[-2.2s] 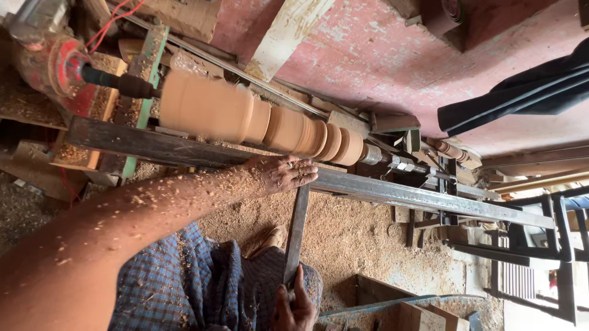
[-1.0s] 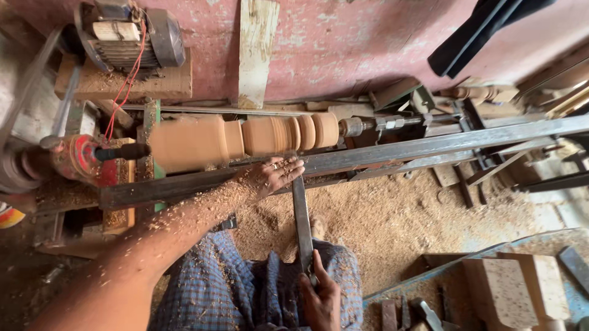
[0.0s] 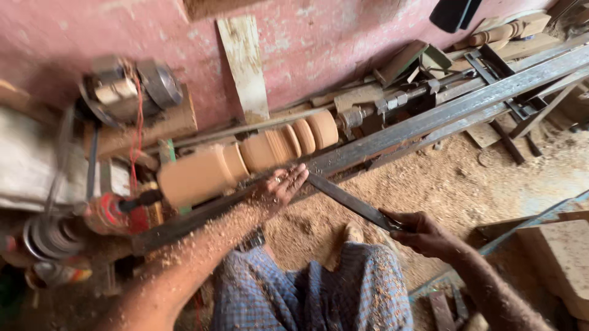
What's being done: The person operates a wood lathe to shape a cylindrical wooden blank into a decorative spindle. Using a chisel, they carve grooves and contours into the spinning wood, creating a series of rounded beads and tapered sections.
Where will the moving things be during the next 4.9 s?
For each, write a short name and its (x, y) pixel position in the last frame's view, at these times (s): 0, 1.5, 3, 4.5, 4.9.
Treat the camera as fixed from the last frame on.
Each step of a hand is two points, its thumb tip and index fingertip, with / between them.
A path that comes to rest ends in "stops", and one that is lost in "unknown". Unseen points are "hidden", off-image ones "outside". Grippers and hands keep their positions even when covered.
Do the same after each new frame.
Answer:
long flat steel chisel: (350, 201) (328, 211) (329, 217) (340, 203) (321, 223)
right hand: (391, 235)/(379, 214) (362, 258)/(356, 236) (357, 266)/(356, 242) (381, 241)/(371, 222) (341, 275)/(345, 248)

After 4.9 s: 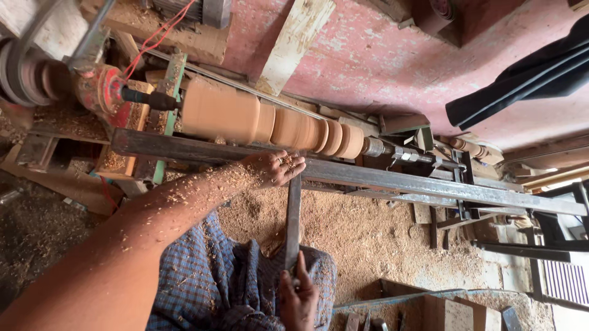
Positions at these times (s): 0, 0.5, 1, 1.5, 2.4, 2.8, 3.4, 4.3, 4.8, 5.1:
long flat steel chisel: (293, 222) (292, 222) (316, 213) (302, 220) (326, 234) (331, 232) (320, 229) (311, 224) (340, 227) (324, 227)
left hand: (286, 172)/(303, 164) (288, 170)/(305, 164) (289, 170)/(302, 161) (290, 173)/(302, 164) (312, 186)/(332, 179) (315, 180)/(334, 178) (319, 181)/(339, 179) (315, 181)/(334, 178) (318, 181)/(337, 177) (311, 177)/(334, 177)
right hand: (285, 275)/(298, 254) (281, 272)/(294, 252) (332, 263)/(332, 242) (303, 273)/(306, 253) (325, 284)/(334, 267) (331, 282)/(339, 262) (303, 276)/(318, 260) (289, 267)/(309, 253) (344, 272)/(346, 255) (313, 275)/(328, 256)

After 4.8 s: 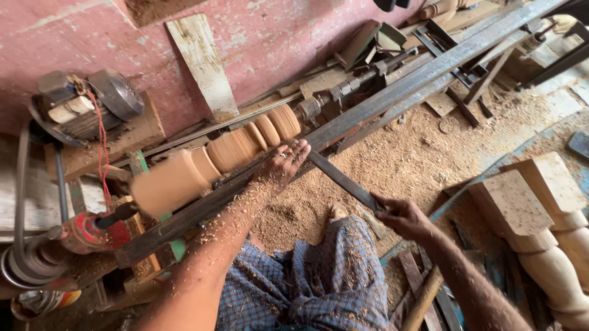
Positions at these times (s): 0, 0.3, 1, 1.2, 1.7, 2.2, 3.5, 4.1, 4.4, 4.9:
long flat steel chisel: (344, 181) (329, 192) (337, 178) (340, 177) (338, 178) (315, 191) (320, 199) (352, 180) (329, 201) (328, 203)
left hand: (295, 159)/(307, 144) (289, 160)/(306, 145) (289, 157)/(303, 144) (289, 158)/(301, 142) (292, 151)/(302, 142) (285, 151)/(298, 137) (303, 156)/(312, 143) (312, 148)/(319, 139) (299, 159)/(310, 147) (282, 148)/(300, 140)
right hand: (376, 216)/(370, 198) (348, 238)/(351, 214) (373, 219)/(367, 199) (379, 213)/(371, 194) (374, 217)/(366, 201) (324, 240)/(333, 217) (325, 246)/(334, 222) (382, 222)/(378, 200) (344, 252)/(345, 230) (343, 255)/(346, 231)

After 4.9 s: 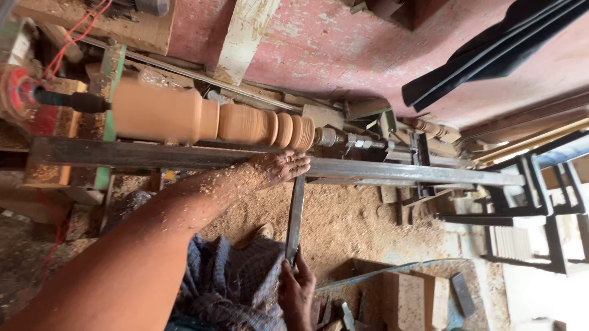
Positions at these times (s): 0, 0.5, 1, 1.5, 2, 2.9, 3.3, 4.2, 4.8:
long flat steel chisel: (295, 216) (303, 216) (297, 214) (319, 217) (288, 210) (292, 212) (288, 201) (297, 207) (305, 208)
left hand: (287, 148)/(305, 153) (288, 149)/(304, 153) (285, 140)/(306, 149) (303, 177)/(309, 157) (283, 162)/(307, 160) (284, 148)/(302, 153) (289, 165)/(311, 162) (284, 163)/(303, 160) (288, 170)/(307, 158)
right hand: (283, 265)/(295, 247) (297, 265)/(307, 245) (280, 259)/(292, 243) (323, 263)/(329, 243) (272, 256)/(287, 240) (281, 256)/(294, 240) (269, 242)/(287, 226) (294, 254)/(302, 238) (304, 254)/(306, 237)

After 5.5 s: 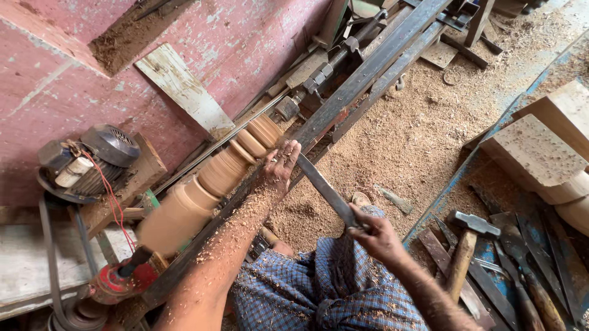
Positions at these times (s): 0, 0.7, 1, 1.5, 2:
long flat steel chisel: (326, 189) (342, 167) (348, 173) (329, 183) (350, 161)
left hand: (288, 164)/(293, 144) (292, 160)/(291, 142) (310, 152)/(306, 133) (306, 145)/(302, 127) (306, 137)/(305, 127)
right hand: (351, 233)/(350, 207) (382, 199)/(372, 180) (382, 209)/(377, 188) (343, 229)/(341, 208) (388, 187)/(377, 167)

